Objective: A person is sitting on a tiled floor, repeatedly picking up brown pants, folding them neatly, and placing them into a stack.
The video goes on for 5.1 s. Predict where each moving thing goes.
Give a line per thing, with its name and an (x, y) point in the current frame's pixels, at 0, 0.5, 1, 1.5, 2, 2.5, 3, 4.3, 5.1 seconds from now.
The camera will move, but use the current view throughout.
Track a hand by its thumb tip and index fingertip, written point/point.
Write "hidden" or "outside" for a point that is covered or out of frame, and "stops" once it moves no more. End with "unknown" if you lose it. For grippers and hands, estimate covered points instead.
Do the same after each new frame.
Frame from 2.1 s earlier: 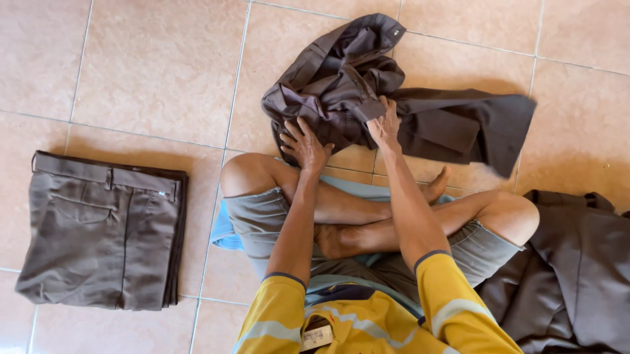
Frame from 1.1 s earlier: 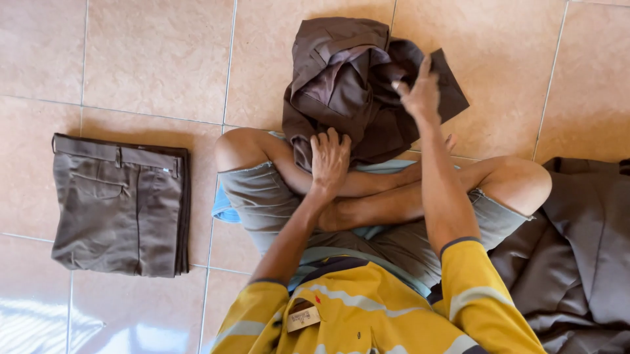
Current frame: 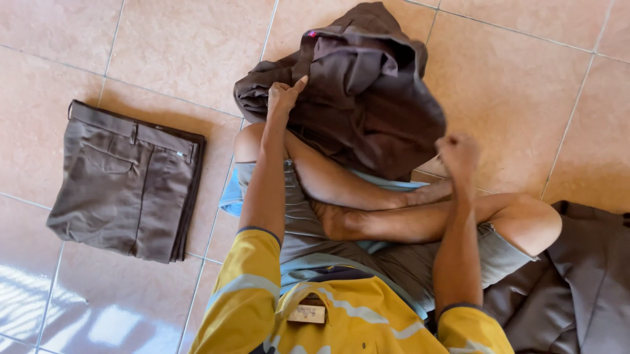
brown pants: (349, 93) (345, 94) (346, 98) (365, 101) (372, 98) (370, 96) (366, 94) (354, 105) (372, 109)
left hand: (303, 79)/(288, 89) (309, 95)/(301, 100) (324, 107)/(299, 104) (342, 72)/(350, 50) (416, 139)/(413, 143) (430, 129)/(430, 82) (426, 145)/(435, 101) (295, 32)/(303, 35) (365, 22)/(363, 26)
right hand: (436, 141)/(441, 144) (405, 134)/(407, 129) (397, 143)/(404, 126) (450, 130)/(455, 124) (426, 122)/(428, 112) (430, 128)/(437, 112) (427, 133)/(429, 128) (405, 187)/(382, 164) (441, 141)/(454, 170)

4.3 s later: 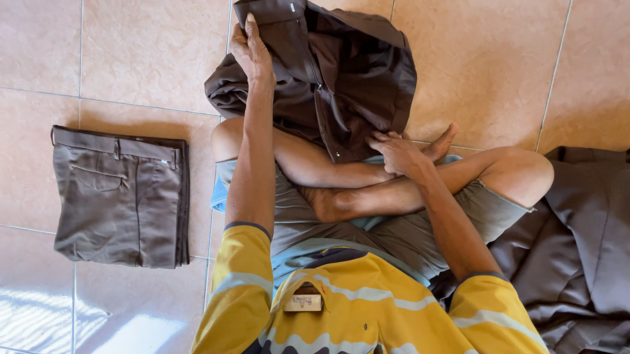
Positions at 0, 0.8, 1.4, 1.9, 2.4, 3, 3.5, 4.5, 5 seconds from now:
brown pants: (325, 84) (336, 85) (326, 73) (324, 72) (293, 61) (319, 74) (359, 77) (377, 66) (368, 76)
left hand: (248, 18)/(258, 20) outside (408, 82)/(412, 81) (320, 22)/(305, 11) outside/(211, 12) (173, 2)/(165, 8) (198, 71)/(191, 72) (190, 74)/(184, 76) (191, 67)/(188, 78)
right hand: (392, 160)/(365, 140) (412, 107)/(429, 134) (408, 117)/(408, 103) (345, 132)/(345, 117) (372, 108)/(362, 94) (384, 105)/(386, 99) (461, 93)/(474, 88) (463, 69)/(456, 64) (363, 122)/(373, 114)

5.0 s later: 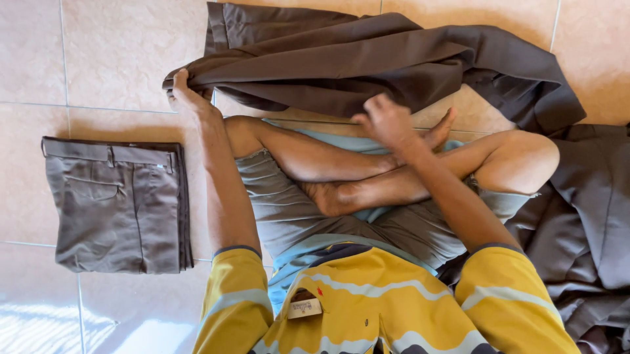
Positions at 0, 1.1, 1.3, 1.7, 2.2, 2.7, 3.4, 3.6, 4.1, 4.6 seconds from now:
brown pants: (364, 64) (376, 61) (378, 65) (380, 70) (376, 76) (369, 78) (390, 68) (375, 69) (326, 61) (296, 69)
left hand: (182, 67)/(179, 79) (178, 79)/(175, 79) (179, 80)/(178, 82) (178, 81)/(176, 82) (176, 80)/(177, 84) (170, 80)/(174, 91) (192, 60)/(163, 75) (369, 83)/(352, 37) (281, 24)/(294, 4) (231, 21)/(237, 2)
right hand: (361, 112)/(371, 103) (405, 84)/(395, 82) (391, 93)/(381, 86) (394, 91)/(400, 95) (408, 103)/(407, 101) (381, 128)/(379, 117) (419, 78)/(414, 74) (399, 66)/(396, 56) (357, 56)/(355, 50) (358, 85)/(353, 75)

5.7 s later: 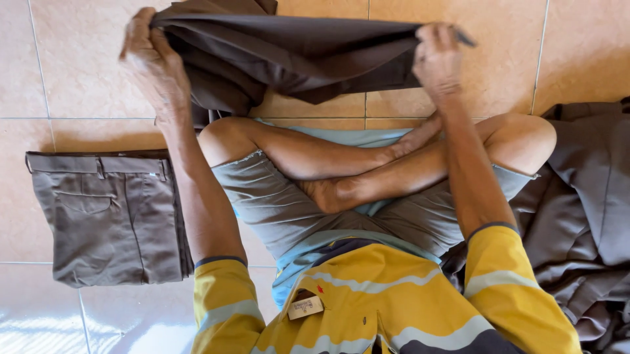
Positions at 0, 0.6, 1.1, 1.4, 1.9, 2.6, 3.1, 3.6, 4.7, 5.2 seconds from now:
brown pants: (285, 54) (304, 37) (312, 38) (304, 49) (303, 47) (305, 44) (300, 46) (302, 49) (300, 52) (304, 48)
left hand: (148, 31)/(153, 9) (137, 15)/(150, 14) (166, 89)/(173, 70) (201, 90)/(202, 76) (268, 90)/(257, 66) (260, 61)/(239, 45) (234, 60)/(209, 53) (253, 63)/(222, 49) (300, 93)/(286, 59) (306, 102)/(299, 71)
right hand: (429, 44)/(422, 35) (507, 5)/outside (479, 54)/(476, 30) (448, 71)/(444, 62) (436, 48)/(447, 56) (440, 48)/(459, 59) (432, 51)/(453, 62) (442, 45)/(450, 60) (429, 45)/(432, 43) (435, 45)/(446, 46)

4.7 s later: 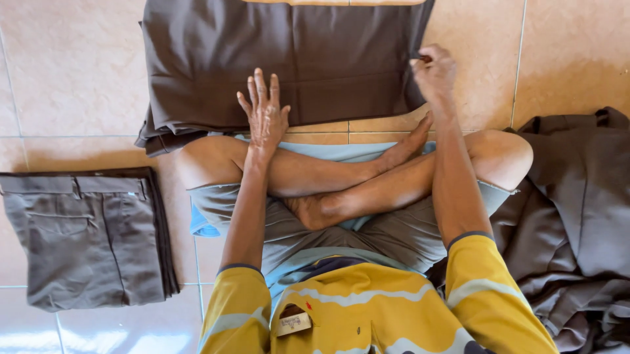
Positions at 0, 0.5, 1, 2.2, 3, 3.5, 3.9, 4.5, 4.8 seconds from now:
brown pants: (285, 67) (290, 62) (304, 66) (304, 68) (310, 70) (312, 76) (310, 73) (298, 71) (316, 74)
left hand: (287, 108)/(271, 75) (293, 116)/(284, 86) (298, 118)/(289, 89) (300, 120)/(295, 91) (302, 121)/(300, 94) (309, 120)/(312, 125) (312, 125)/(316, 123) (318, 131)/(323, 108) (305, 122)/(309, 98)
right hand: (415, 59)/(418, 57) (421, 58)/(432, 59) (438, 61)/(442, 56) (424, 63)/(421, 61) (454, 56)/(482, 47) (401, 69)/(408, 66) (409, 66)/(407, 68) (431, 57)/(444, 56) (464, 51)/(492, 44)

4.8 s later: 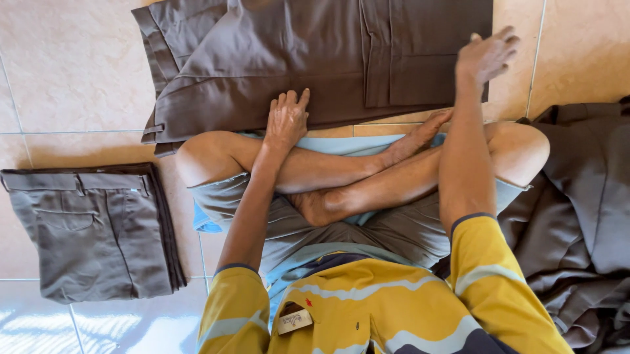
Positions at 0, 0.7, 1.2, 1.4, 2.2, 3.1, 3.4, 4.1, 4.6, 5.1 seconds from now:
brown pants: (315, 64) (308, 62) (304, 58) (300, 54) (293, 60) (267, 40) (268, 45) (283, 59) (290, 65) (297, 67)
left hand: (304, 115)/(307, 90) (303, 112)/(305, 92) (180, 72)/(168, 73) (173, 73)/(160, 70) (270, 113)/(253, 85) (275, 67)/(259, 59) (300, 75)/(294, 78) (181, 91)/(179, 118) (198, 98)/(198, 112) (167, 93)/(185, 108)
right hand: (473, 37)/(504, 29) (345, 74)/(379, 50) (359, 71)/(374, 59) (366, 74)/(375, 60) (358, 68)/(360, 67) (423, 43)/(434, 52) (429, 46)/(432, 61) (387, 58)/(403, 37) (377, 66)/(398, 44) (381, 66)/(402, 45)

